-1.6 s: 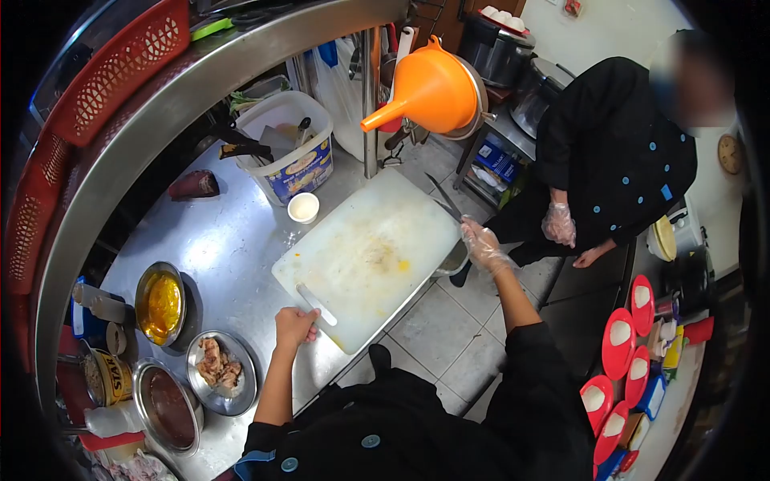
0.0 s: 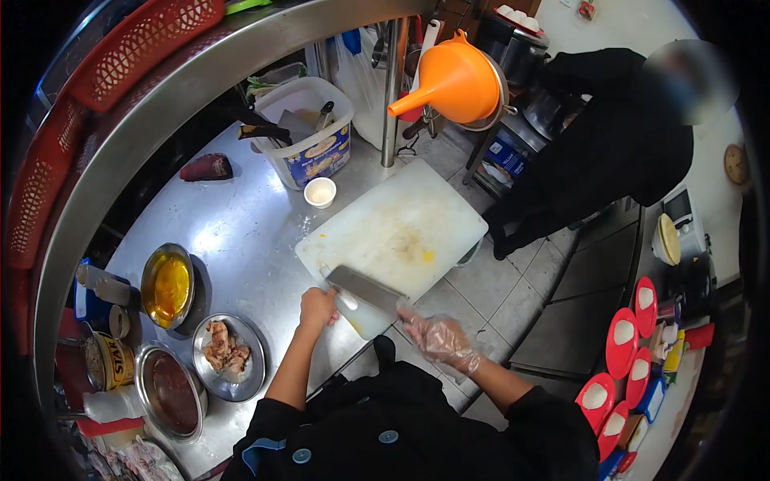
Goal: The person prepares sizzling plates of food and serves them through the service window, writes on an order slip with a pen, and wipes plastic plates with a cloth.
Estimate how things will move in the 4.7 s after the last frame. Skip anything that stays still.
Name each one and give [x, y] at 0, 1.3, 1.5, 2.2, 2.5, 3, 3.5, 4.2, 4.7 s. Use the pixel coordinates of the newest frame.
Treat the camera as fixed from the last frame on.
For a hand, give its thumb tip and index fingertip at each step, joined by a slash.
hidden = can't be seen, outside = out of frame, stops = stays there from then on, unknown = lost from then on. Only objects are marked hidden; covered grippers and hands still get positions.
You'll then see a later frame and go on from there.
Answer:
white cutting board: [392, 245] [391, 246] [390, 246] [390, 245] [390, 246] [389, 245] [384, 246] [369, 253] [369, 253]
steel cleaver: [371, 292] [390, 254] [446, 210] [407, 227] [399, 221] [371, 284] [464, 195] [465, 287] [463, 326]
left hand: [334, 284]/[334, 306] [334, 286]/[332, 306] [334, 286]/[332, 307] [333, 281]/[332, 305] [333, 281]/[332, 306] [331, 279]/[327, 300] [317, 272]/[314, 293] [312, 281]/[310, 298] [331, 291]/[325, 298]
right hand: [424, 306]/[412, 295] [442, 278]/[431, 259] [468, 244]/[466, 230] [445, 260]/[442, 248] [430, 255]/[425, 241] [419, 312]/[416, 286] [484, 208]/[485, 199] [461, 266]/[458, 268] [466, 327]/[462, 334]

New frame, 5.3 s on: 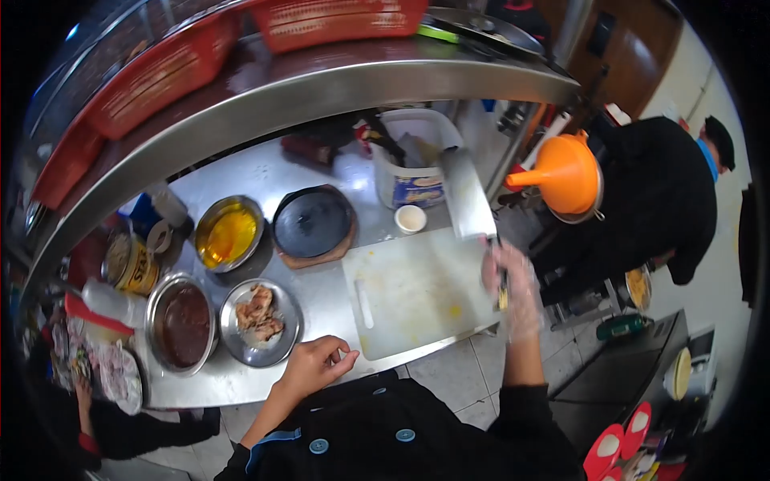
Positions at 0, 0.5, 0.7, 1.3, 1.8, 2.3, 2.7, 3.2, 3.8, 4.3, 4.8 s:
steel cleaver: [469, 202] [404, 138] stops
white paper napkin: hidden hidden hidden hidden hidden hidden outside outside hidden [638, 445] [437, 362]
left hand: [354, 354]/[346, 352] [255, 370]/[253, 375] [247, 368]/[248, 374] [365, 334]/[364, 328] [613, 452]/[620, 447] unknown
right hand: [499, 249]/[487, 243] [449, 140]/[453, 129] [450, 142]/[454, 130] [468, 349]/[471, 338] outside outside outside outside outside [633, 451]/[636, 445] [458, 357]/[446, 347]

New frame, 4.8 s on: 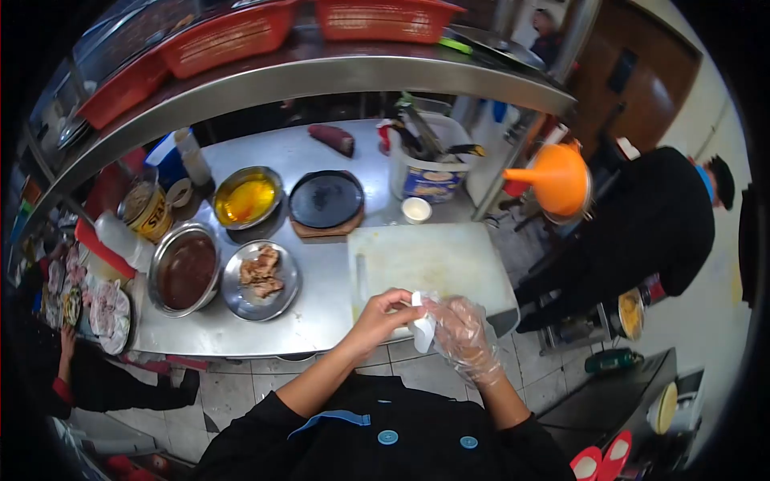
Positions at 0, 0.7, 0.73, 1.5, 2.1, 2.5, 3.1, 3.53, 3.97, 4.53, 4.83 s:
black sizzling plate on wooden base: [326, 202] [326, 202] [326, 202] [326, 202] [326, 202] [326, 202] [326, 202] [326, 202] [327, 206] [326, 209] [361, 255]
white paper napkin: [421, 322] [330, 237] [341, 223] [342, 204] [314, 222] [307, 213] [335, 221] [340, 186] [356, 207] [386, 262] [447, 300]
left hand: [423, 312]/[422, 308] [311, 261]/[311, 248] [310, 262]/[307, 249] [286, 270]/[282, 263] [259, 287]/[248, 278] [260, 285]/[249, 275] [250, 301]/[238, 293] [255, 302]/[246, 294] [317, 232]/[315, 234] [307, 228]/[304, 232] [323, 269]/[322, 268]
right hand: [442, 317]/[431, 300] [338, 226]/[336, 222] [344, 214]/[345, 213] [347, 196]/[353, 200] [309, 211]/[312, 211] [303, 195]/[308, 199] [326, 218]/[331, 219] [336, 186]/[337, 187] [351, 206]/[355, 205] [392, 253]/[393, 254] [455, 292]/[452, 287]

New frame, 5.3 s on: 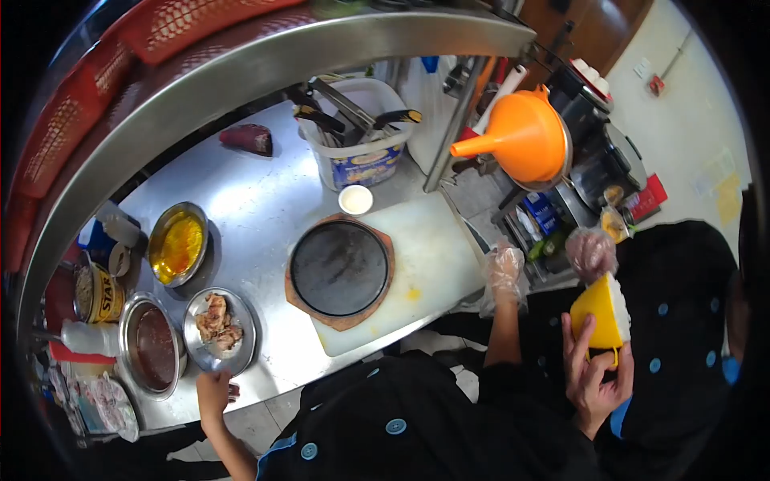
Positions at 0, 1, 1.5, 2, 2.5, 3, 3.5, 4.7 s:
round steel plate: [220, 332] [236, 337] [237, 329] [247, 302] [258, 295] [266, 283] [268, 286] [258, 289]
metal tongs: hidden hidden hidden [375, 159] [294, 266] [324, 256] [358, 227] [333, 245]
grilled chicken piece: [217, 308] [217, 308] [217, 308] [217, 308] [217, 308] [308, 252] [341, 241] [335, 245]
grilled chicken piece: [206, 325] [206, 325] [206, 325] [206, 325] [206, 325] [206, 325] [206, 325] [311, 253]
left hand: [227, 365]/[229, 373] [226, 377]/[226, 383] [222, 370]/[222, 377] [218, 343]/[218, 349] [208, 317]/[209, 318] [217, 309]/[218, 311] [223, 313]/[223, 313] [214, 316]/[216, 316]
right hand: [492, 246]/[492, 242] [307, 83]/[311, 73] [310, 75]/[318, 60] [425, 233]/[420, 227] [310, 287]/[314, 233] [347, 256]/[361, 244] [373, 231]/[391, 219] [346, 251]/[361, 233]

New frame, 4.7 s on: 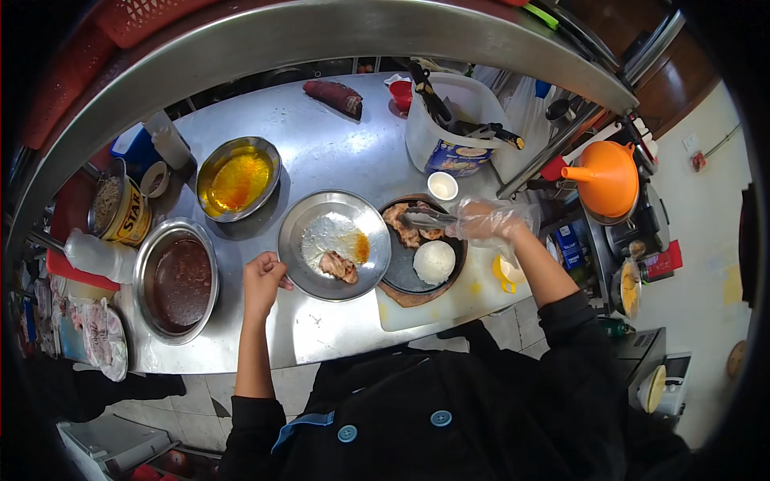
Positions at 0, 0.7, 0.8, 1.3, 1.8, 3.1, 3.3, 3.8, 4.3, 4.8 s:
round steel plate: [334, 245] [339, 237] [323, 238] [303, 246] [295, 231] hidden hidden hidden [237, 176] [237, 176]
metal tongs: [436, 220] [383, 260] [392, 252] [394, 248] hidden hidden hidden hidden hidden hidden
grilled chicken piece: [338, 267] [345, 248] [363, 230] [383, 233] stops
left hand: [283, 262]/[286, 262] [287, 257]/[288, 260] [278, 261]/[278, 265] [259, 276]/[259, 279] [260, 275]/[260, 277] outside outside outside outside [358, 439]/[369, 427]
right hand: [452, 229]/[461, 217] [405, 282]/[420, 272] [412, 278]/[430, 273] [404, 276]/[419, 273] [440, 59]/[454, 61] outside unknown

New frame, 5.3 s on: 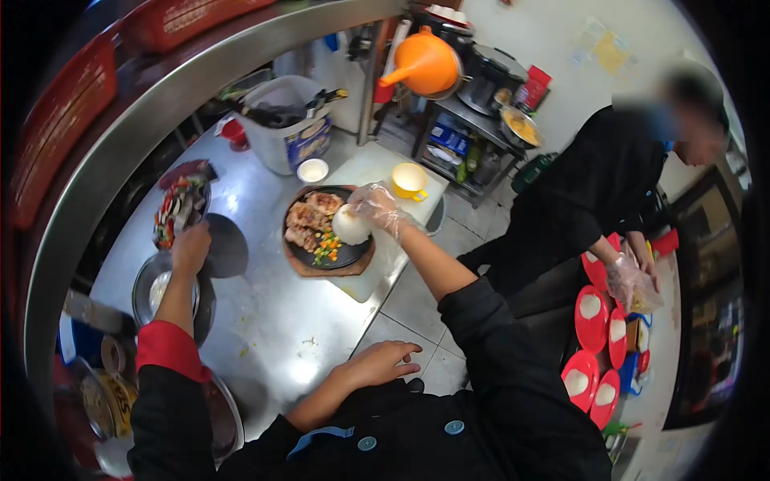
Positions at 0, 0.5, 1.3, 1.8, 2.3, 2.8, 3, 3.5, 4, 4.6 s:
small tan garnish slices: hidden hidden [650, 338] [650, 338] [650, 338] hidden hidden hidden hidden [494, 378]
left hand: [418, 365]/[419, 348] [475, 369]/[473, 354] [517, 370]/[507, 356] [533, 370]/[524, 357] [535, 366]/[525, 355] [513, 376]/[500, 366] [517, 375]/[503, 365] [503, 375]/[488, 366] [505, 372]/[495, 360] [303, 288]/[296, 279]
right hand: [354, 207]/[354, 202] [519, 409]/[518, 400] [645, 363]/[644, 364] [658, 350]/[657, 349] [649, 338]/[648, 337] [644, 329]/[646, 329] [644, 328]/[644, 328] [650, 320]/[650, 321] [597, 352]/[594, 357] [498, 361]/[492, 357]

